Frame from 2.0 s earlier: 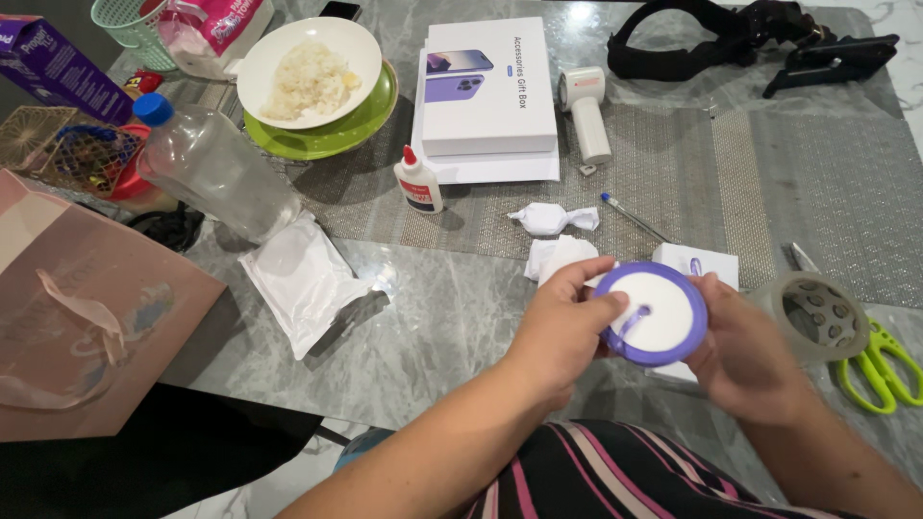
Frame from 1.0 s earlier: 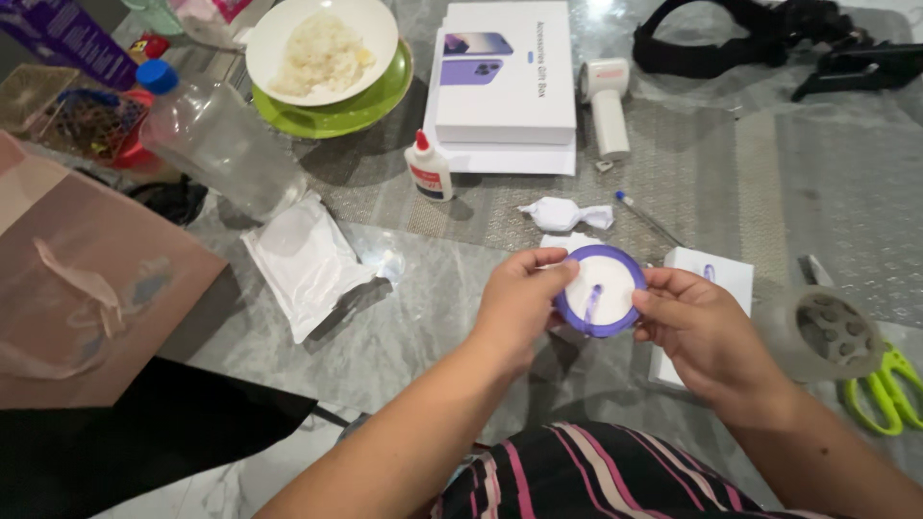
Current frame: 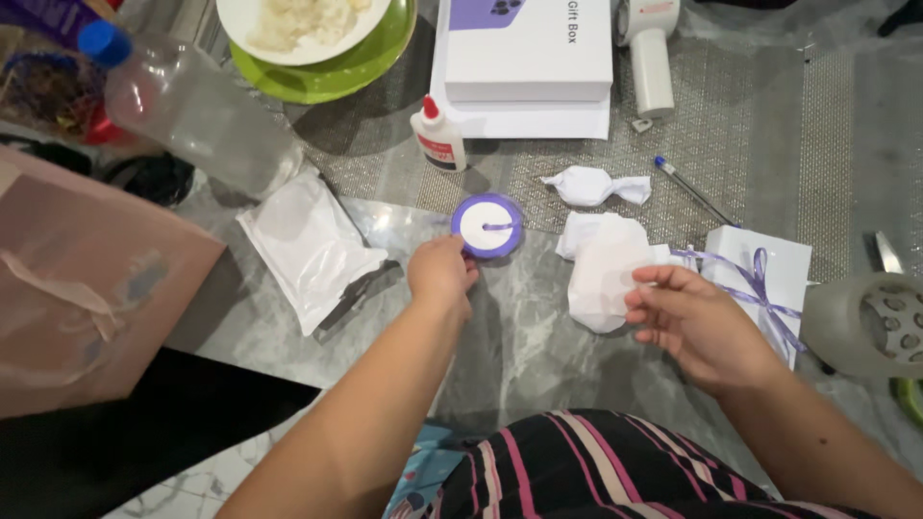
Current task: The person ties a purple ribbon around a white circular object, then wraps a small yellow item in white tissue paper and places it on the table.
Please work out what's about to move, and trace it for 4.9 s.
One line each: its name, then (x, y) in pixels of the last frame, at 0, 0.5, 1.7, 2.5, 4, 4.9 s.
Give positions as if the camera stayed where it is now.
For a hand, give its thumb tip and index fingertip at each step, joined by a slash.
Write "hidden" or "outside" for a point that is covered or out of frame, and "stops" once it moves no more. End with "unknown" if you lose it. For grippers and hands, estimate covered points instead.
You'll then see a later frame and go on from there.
white wrapping paper sheet: (607, 274) (607, 274) (735, 229) (688, 256) (714, 277) (681, 276)
left hand: (459, 236)/(463, 237) (526, 268)/(515, 245) (716, 284)/(691, 209) (641, 243)/(629, 190) (660, 277)/(637, 224) (686, 303)/(626, 182)
right hand: (649, 291)/(638, 281) (658, 297)/(659, 276) (705, 282)/(722, 250) (712, 288)/(719, 252) (787, 264)/(784, 263) (706, 305)/(703, 273)

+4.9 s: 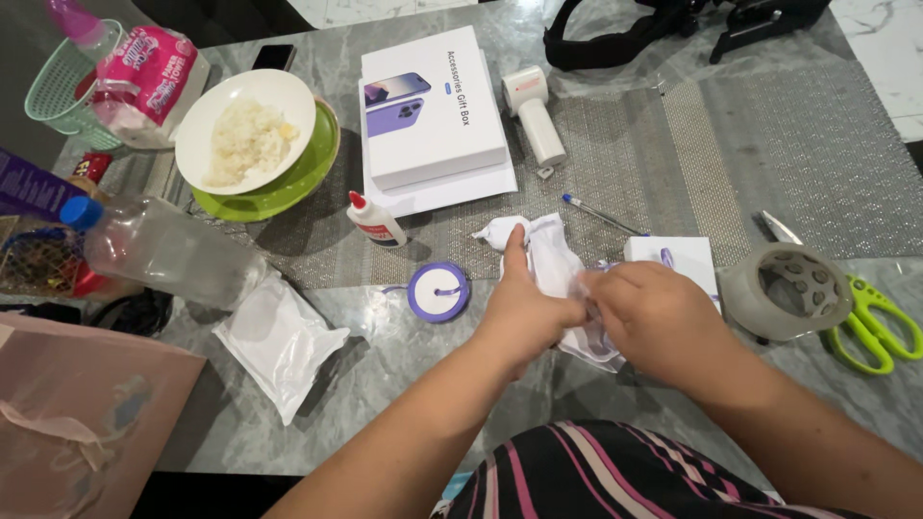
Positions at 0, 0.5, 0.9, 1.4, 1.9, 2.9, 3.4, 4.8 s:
white wrapping paper sheet: (568, 288) (569, 305) (586, 309) (593, 297) (627, 303) (610, 287) (580, 254) (571, 280)
yellow flower-shaped toy: hidden hidden hidden (622, 279) (575, 287) (300, 405) stops
left hand: (583, 310)/(513, 223) (589, 325)/(535, 247) (574, 331)/(555, 262) (576, 316)/(548, 266) (620, 361)/(638, 309) (577, 275)/(582, 262) (547, 219)/(538, 260) (506, 329)/(522, 264)
right hand: (600, 307)/(586, 281) (594, 318)/(595, 303) (633, 289)/(628, 290) (634, 282)/(614, 262) (642, 289)/(618, 275) (646, 256)/(627, 246) (612, 270)/(625, 236) (613, 260)/(601, 244)

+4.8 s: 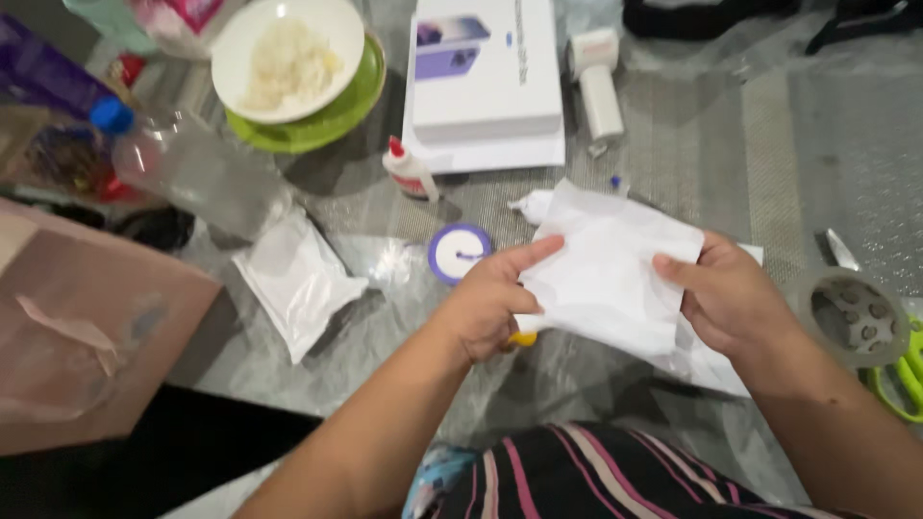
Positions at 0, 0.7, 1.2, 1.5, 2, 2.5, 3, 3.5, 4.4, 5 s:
white wrapping paper sheet: (613, 272) (576, 290) (528, 367) (525, 370) (527, 352) (533, 351) (522, 355) (525, 346) (525, 420) (539, 400)
small white paper packet: (545, 264) (545, 264) (545, 264) (545, 264) (545, 264) (545, 264) (545, 264) (545, 264) (533, 362) (506, 371)
left hand: (539, 310)/(565, 248) (519, 292)/(497, 238) (457, 398)/(501, 372) (436, 410)/(486, 387) (470, 405)/(481, 381) (459, 363)/(482, 303) (479, 374)/(479, 353) (496, 390)/(515, 345) (455, 459)/(504, 394) (485, 393)/(506, 378)
right hand: (660, 259)/(650, 241) (614, 331)/(626, 297) (570, 393)/(570, 349) (595, 416)/(570, 380) (559, 420)/(580, 370) (578, 379)/(600, 377) (562, 374)/(598, 338) (512, 398)/(531, 330) (558, 486)/(549, 420) (576, 418)/(602, 376)

